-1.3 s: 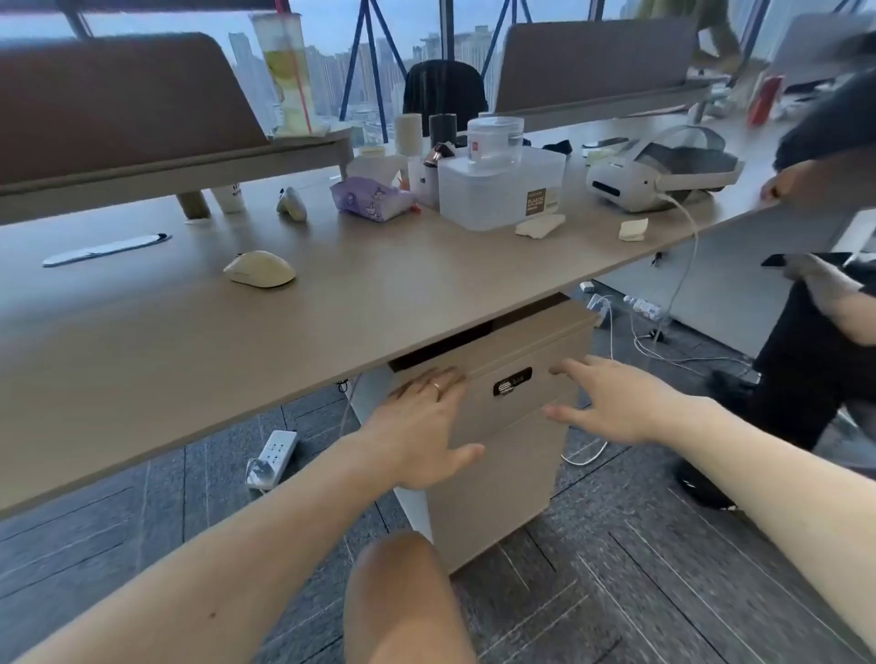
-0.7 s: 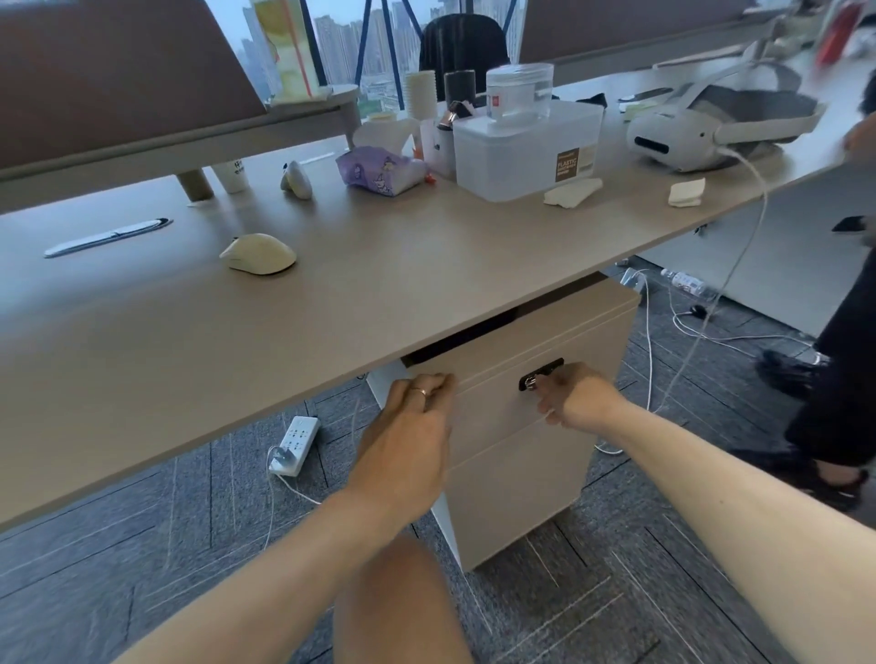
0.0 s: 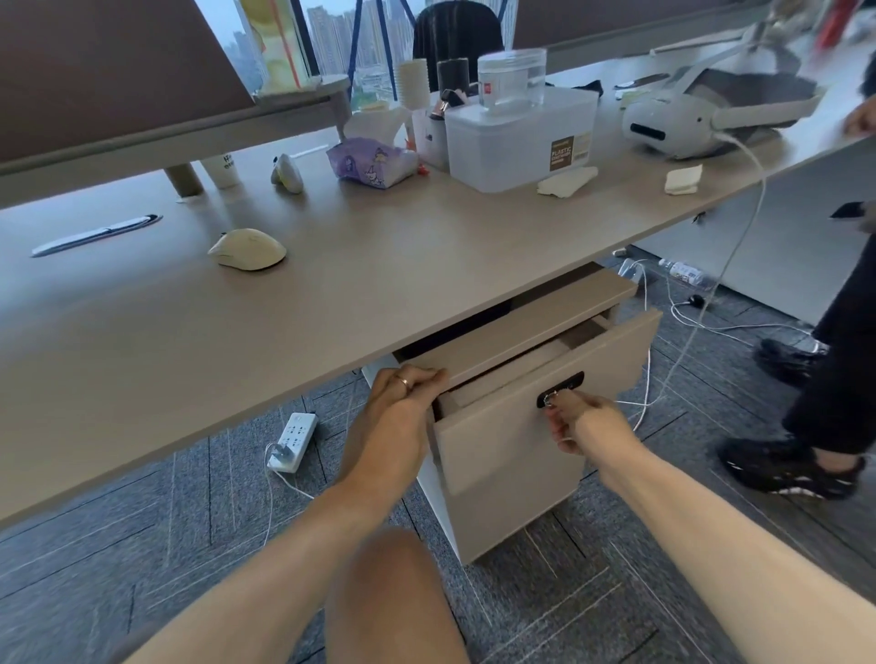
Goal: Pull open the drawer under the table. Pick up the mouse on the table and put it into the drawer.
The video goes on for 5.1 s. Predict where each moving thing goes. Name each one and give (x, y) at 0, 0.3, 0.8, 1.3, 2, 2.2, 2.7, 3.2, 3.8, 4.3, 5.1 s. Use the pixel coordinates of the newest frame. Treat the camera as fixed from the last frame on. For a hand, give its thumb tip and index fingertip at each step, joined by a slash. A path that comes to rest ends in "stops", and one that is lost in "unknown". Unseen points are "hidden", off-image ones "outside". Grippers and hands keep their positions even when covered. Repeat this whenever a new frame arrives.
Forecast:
wooden drawer with black lock: (541, 390) (573, 427) (598, 459) (595, 456) (590, 449) stops
cream computer mouse: (248, 249) (248, 249) (248, 249) (248, 249) (248, 249) (248, 249) (232, 250) (269, 255) (529, 303) (606, 368) (565, 399)
left hand: (421, 411)/(450, 373) (407, 413)/(449, 368) (403, 418)/(445, 373) (438, 413)/(443, 400) (215, 321)/(191, 281) (183, 330)/(162, 307) (190, 315)/(169, 289) (187, 315)/(165, 290) (368, 346)/(347, 303) (515, 454)/(455, 346) (511, 451)/(453, 341)
right hand: (553, 397)/(547, 409) (618, 459)/(610, 480) (680, 515)/(666, 541) (675, 515)/(673, 562) (337, 312)/(371, 282) (268, 299)/(299, 271) (213, 275)/(207, 235) (264, 273)/(236, 235) (534, 330)/(497, 277) (604, 392)/(578, 339) (566, 422)/(549, 389)

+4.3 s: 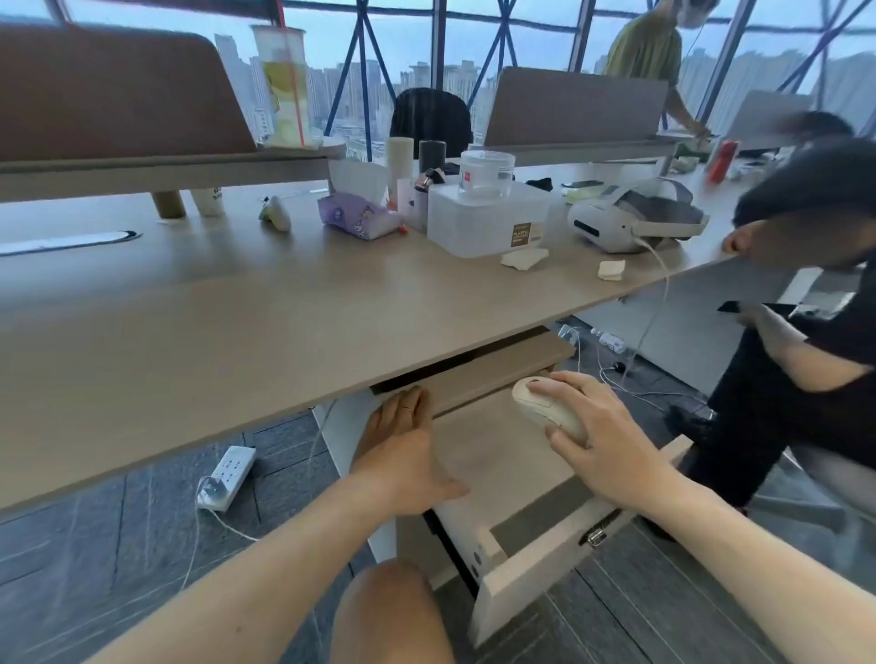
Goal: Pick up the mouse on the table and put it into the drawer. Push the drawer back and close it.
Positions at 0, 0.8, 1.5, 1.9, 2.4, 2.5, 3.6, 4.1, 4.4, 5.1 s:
wooden drawer with black lock: (541, 507) (541, 507) (541, 507) (541, 507) (541, 507) (541, 507) (513, 444) (485, 416) stops
cream computer mouse: (550, 408) (512, 436) (501, 436) (507, 440) (507, 438) (507, 438) (507, 438) hidden hidden hidden
left hand: (473, 478)/(425, 381) (469, 475)/(426, 376) (469, 474)/(428, 375) (469, 474)/(426, 375) (468, 475)/(428, 377) (468, 475)/(428, 379) (458, 474)/(433, 383) (397, 445)/(419, 402) (394, 438)/(423, 397) (454, 439)/(453, 397)
right hand: (548, 427)/(530, 382) (512, 456)/(499, 427) (498, 454)/(487, 410) (521, 460)/(496, 415) (530, 432)/(539, 382) (558, 441)/(584, 378) (531, 423)/(547, 421) (471, 404)/(492, 405) (472, 401)/(504, 398) (491, 413)/(526, 374)

